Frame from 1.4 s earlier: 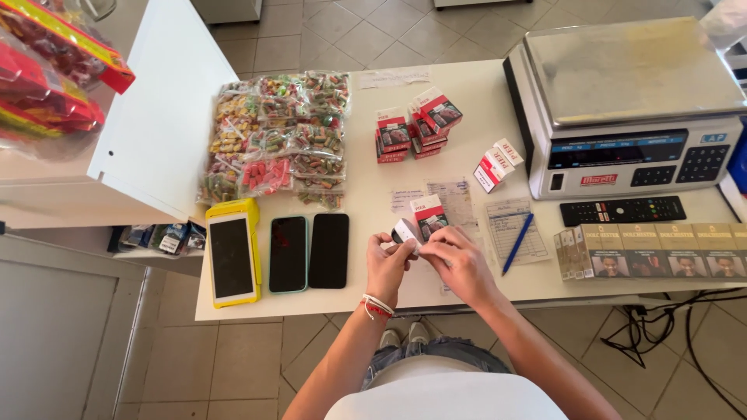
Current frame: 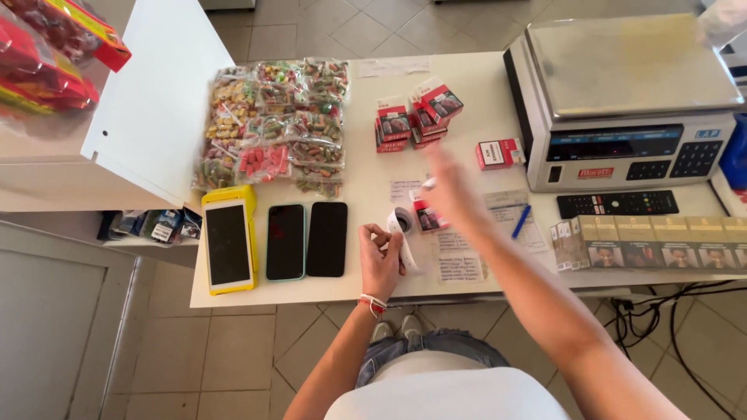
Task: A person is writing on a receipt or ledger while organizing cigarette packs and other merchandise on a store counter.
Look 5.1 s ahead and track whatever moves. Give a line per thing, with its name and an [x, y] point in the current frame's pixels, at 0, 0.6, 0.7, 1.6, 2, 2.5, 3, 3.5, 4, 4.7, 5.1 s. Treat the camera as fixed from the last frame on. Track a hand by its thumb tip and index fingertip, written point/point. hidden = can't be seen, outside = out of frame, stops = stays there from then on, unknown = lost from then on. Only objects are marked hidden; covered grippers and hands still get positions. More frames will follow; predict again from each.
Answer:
white label roll: [400, 222] [401, 223] [401, 222] [401, 224] [405, 227] [404, 230] [399, 233] hidden hidden [410, 242] [410, 242]
red and white cigarette pack: [498, 154] [498, 154] [498, 154] [498, 154] [498, 154] [498, 154] [498, 154] [514, 154] [499, 185] [457, 186] [435, 198]
red and white cigarette pack: [430, 187] [434, 205] [435, 203] [434, 205] [434, 205] [434, 205] [434, 205] [434, 205] [434, 205] [434, 205] [437, 196]
red and white cigarette pack: [426, 215] [426, 215] [426, 215] [426, 215] [426, 215] [426, 215] [426, 215] [426, 215] [426, 215] [426, 215] [433, 196]
left hand: [394, 235]/[381, 235] [399, 235]/[382, 234] [398, 235]/[382, 234] [403, 235]/[390, 234] [406, 235]/[391, 231] [405, 239]/[390, 230] [394, 251]/[379, 244] [504, 164]/[506, 152] [488, 178]/[502, 162] [458, 194]/[453, 184] [439, 210]/[430, 197]
right hand: [424, 194]/[424, 160] [444, 204]/[449, 202] [442, 204]/[444, 202] [413, 243]/[404, 230] [411, 247]/[405, 235] [413, 244]/[414, 244] [512, 145]/[513, 144] [532, 225]/[538, 223] [506, 192]/[509, 192] [454, 185]/[471, 167] [431, 191]/[438, 197]

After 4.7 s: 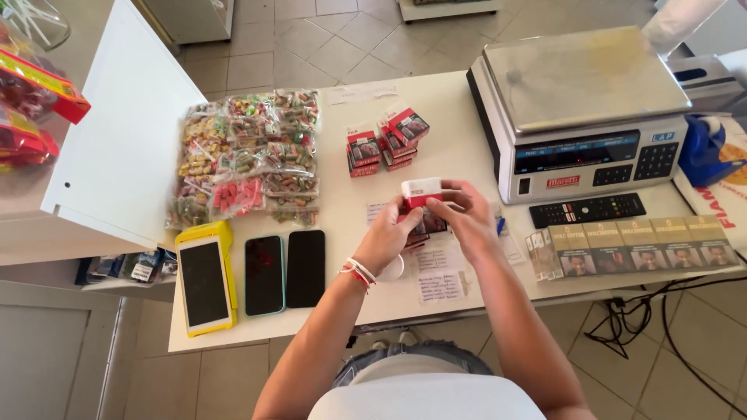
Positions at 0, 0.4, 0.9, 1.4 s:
red and white cigarette pack: [424, 204] [407, 215] [411, 214] [389, 202]
red and white cigarette pack: [417, 231] [414, 218] [410, 203] [380, 189]
red and white cigarette pack: [417, 241] [413, 218] [409, 192] [375, 178]
left hand: [426, 211]/[422, 201] [413, 227]/[404, 214] [405, 234]/[400, 189] [394, 211]/[385, 192]
right hand: [422, 202]/[437, 183] [404, 209]/[413, 212] [416, 228]/[425, 187] [392, 122]/[414, 66]

